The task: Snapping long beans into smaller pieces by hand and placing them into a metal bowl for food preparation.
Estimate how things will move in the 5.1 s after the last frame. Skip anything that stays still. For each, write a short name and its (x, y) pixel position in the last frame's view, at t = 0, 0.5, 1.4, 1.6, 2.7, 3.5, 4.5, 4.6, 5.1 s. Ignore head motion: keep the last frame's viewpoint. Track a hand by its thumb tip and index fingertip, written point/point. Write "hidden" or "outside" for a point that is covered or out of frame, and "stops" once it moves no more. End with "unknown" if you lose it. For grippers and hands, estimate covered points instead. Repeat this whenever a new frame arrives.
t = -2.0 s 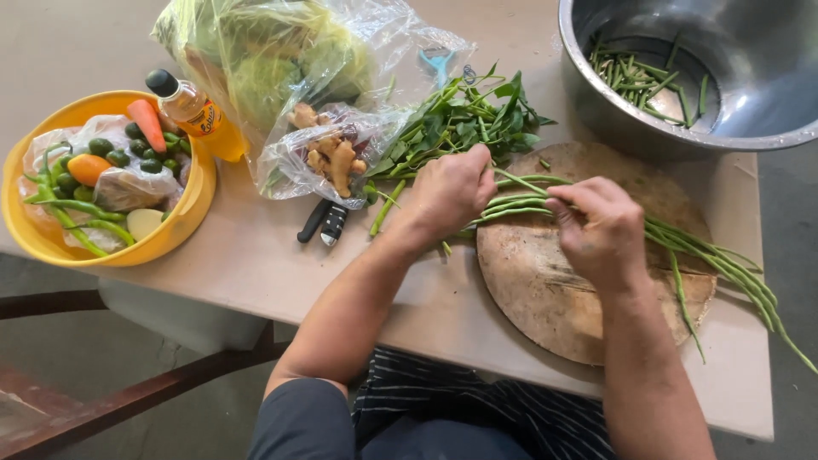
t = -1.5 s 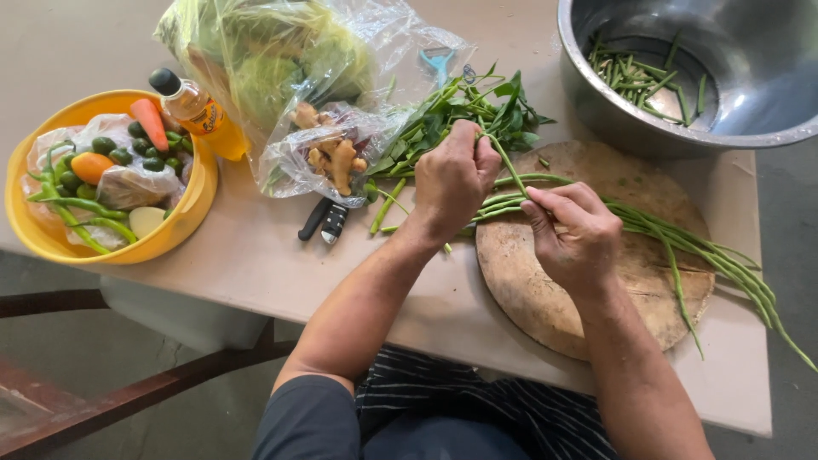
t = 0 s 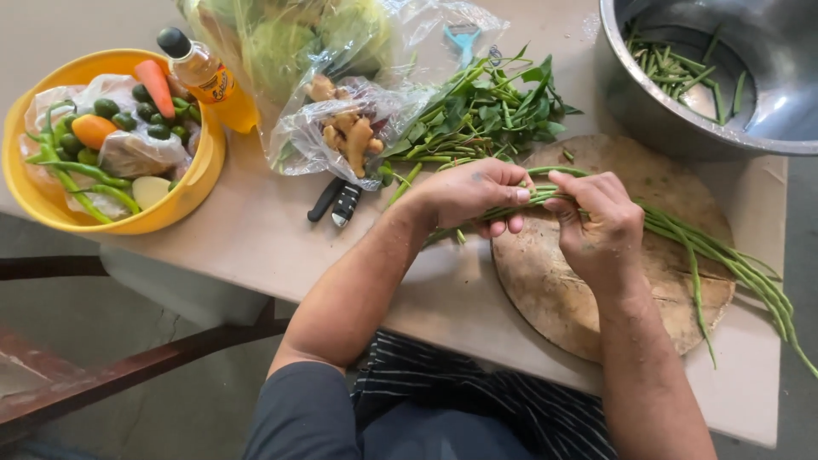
long green bean: (542, 195) (540, 181) (547, 201) (552, 170) (566, 184) (526, 210) (737, 153) (764, 147) hidden
left hand: (532, 197)/(533, 204) (498, 135)/(488, 146) (537, 204)/(537, 214) (522, 166)/(520, 169) (522, 190)/(524, 197) (517, 164)/(521, 177) (746, 162)/(720, 156) (774, 159)/(749, 157) (718, 38)/(734, 17)
right hand: (545, 193)/(550, 174) (555, 192)/(560, 188) (545, 199)/(559, 175) (574, 185)/(583, 181) (602, 181)/(601, 178) (548, 215)/(551, 223) (730, 174)/(707, 186) (761, 174)/(742, 175) (644, 183)/(635, 190)

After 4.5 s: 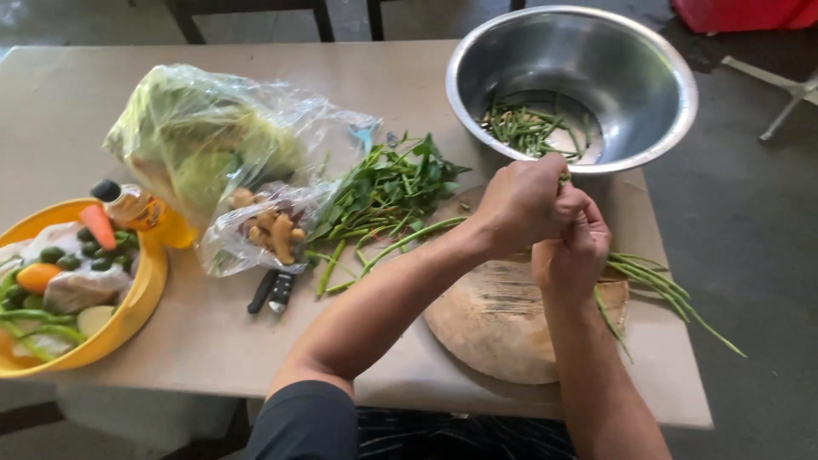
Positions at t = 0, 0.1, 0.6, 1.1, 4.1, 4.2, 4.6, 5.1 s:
long green bean: (564, 183) (580, 174) hidden hidden hidden hidden hidden hidden
long green bean: hidden hidden hidden hidden (444, 238) (450, 237) (426, 229) (435, 229)
left hand: (567, 189)/(554, 187) (584, 183)/(575, 183) (529, 103)/(534, 88) (422, 213)/(427, 219) (330, 178)/(329, 193) (342, 181)/(341, 194) (396, 205)/(394, 216) (403, 221)/(403, 231)
right hand: (568, 198)/(555, 211) (589, 194)/(577, 197) (503, 220)/(503, 226) (470, 232)/(469, 228) unknown

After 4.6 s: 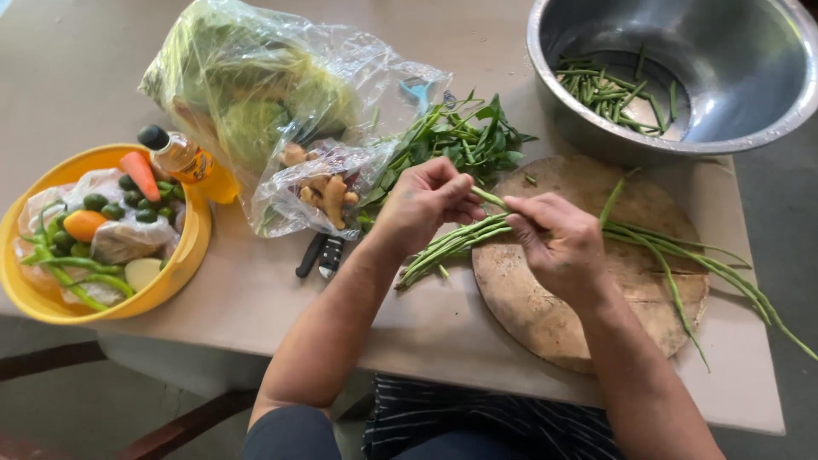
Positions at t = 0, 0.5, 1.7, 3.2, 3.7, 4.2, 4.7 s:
long green bean: (501, 203) (507, 203) (509, 211) (517, 218) (540, 227) (533, 228) (519, 231)
left hand: (468, 173)/(464, 186) (473, 192)/(470, 203) (446, 162)/(457, 157) (498, 204)/(504, 195) (605, 67)/(591, 34) (503, 212)/(515, 205) (515, 223)/(498, 225)
right hand: (506, 213)/(506, 195) (527, 212)/(526, 210) (514, 218)/(515, 216) (522, 224)/(516, 211) (540, 219)/(536, 205) (536, 224)/(539, 211) (518, 230)/(513, 223)

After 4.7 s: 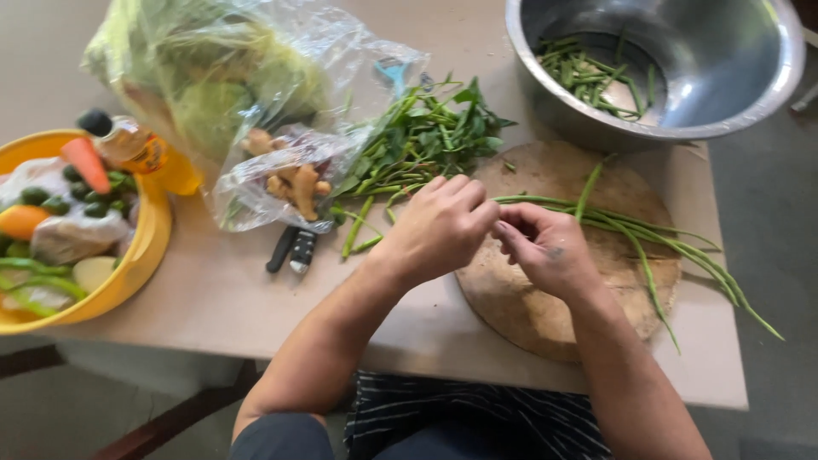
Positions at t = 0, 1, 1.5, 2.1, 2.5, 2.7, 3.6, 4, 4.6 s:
long green bean: (498, 225) (525, 199) (507, 211) (562, 205) (557, 215) (553, 214) (507, 200) (503, 208) (487, 212)
left hand: (494, 217)/(477, 219) (517, 205)/(525, 203) (498, 203)/(502, 205) (505, 209)/(512, 208) (459, 178)/(462, 170) (453, 174)/(457, 168) (443, 194)/(446, 205) (473, 218)/(480, 234) (411, 147)/(412, 156)
right hand: (497, 223)/(492, 216) (521, 201)/(518, 190) (505, 210)/(504, 211) (566, 196)/(560, 193) (556, 219)/(541, 208) (559, 220)/(534, 208) (539, 191)/(536, 186) (522, 199)/(522, 197) (496, 224)/(503, 221)

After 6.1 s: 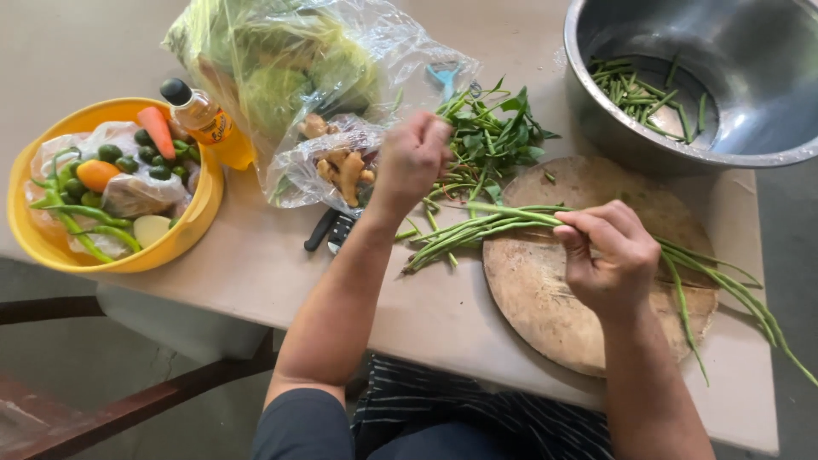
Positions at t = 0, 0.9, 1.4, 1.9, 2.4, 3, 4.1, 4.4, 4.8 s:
long green bean: (537, 217) (541, 196) (534, 216) (542, 213) (538, 196) (535, 193) (547, 226) (536, 197) (522, 222)
left hand: (449, 131)/(453, 142) (503, 175)/(486, 179) (515, 197)/(520, 208) (527, 215)/(523, 225) (502, 175)/(495, 172) (499, 160)/(502, 158) (534, 230)/(525, 238) (500, 181)/(490, 186) (500, 175)/(505, 180)
right hand: (554, 222)/(556, 215) (547, 212)/(557, 208) (551, 212)/(550, 215) (550, 211)/(553, 205) (546, 212)/(553, 208) (542, 214)/(548, 209) (538, 228)/(549, 209) (551, 218)/(558, 213) (546, 216)/(546, 220)

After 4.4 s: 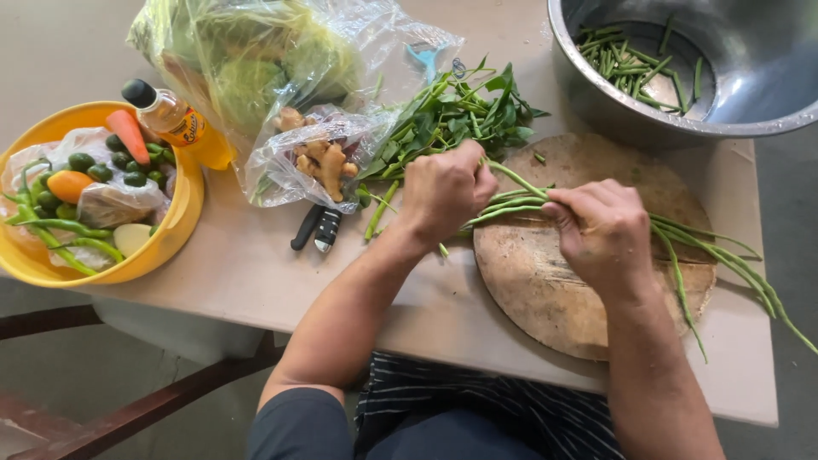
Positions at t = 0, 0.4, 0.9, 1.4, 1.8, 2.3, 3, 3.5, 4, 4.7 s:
long green bean: (524, 184) (510, 211) (535, 199) (518, 192) (506, 216) (515, 208) (652, 158) hidden hidden hidden
long green bean: hidden hidden hidden hidden hidden hidden hidden hidden (542, 192) (565, 175)
left hand: (486, 170)/(476, 175) (485, 164)/(491, 168) (504, 207)/(512, 207) (493, 180)/(482, 180) (502, 190)/(510, 198) (519, 220)/(511, 219) (661, 165)/(666, 144) (615, 149)/(634, 142) (437, 180)/(446, 200) (466, 125)/(463, 129)
right hand: (540, 205)/(547, 199) (534, 204)/(533, 208) (560, 190)/(560, 189) (530, 208)/(538, 214) (526, 215)/(527, 218) (522, 217)/(526, 217) (645, 177)/(636, 169) (601, 174)/(593, 184) (553, 196)/(561, 177) (558, 201)/(568, 178)

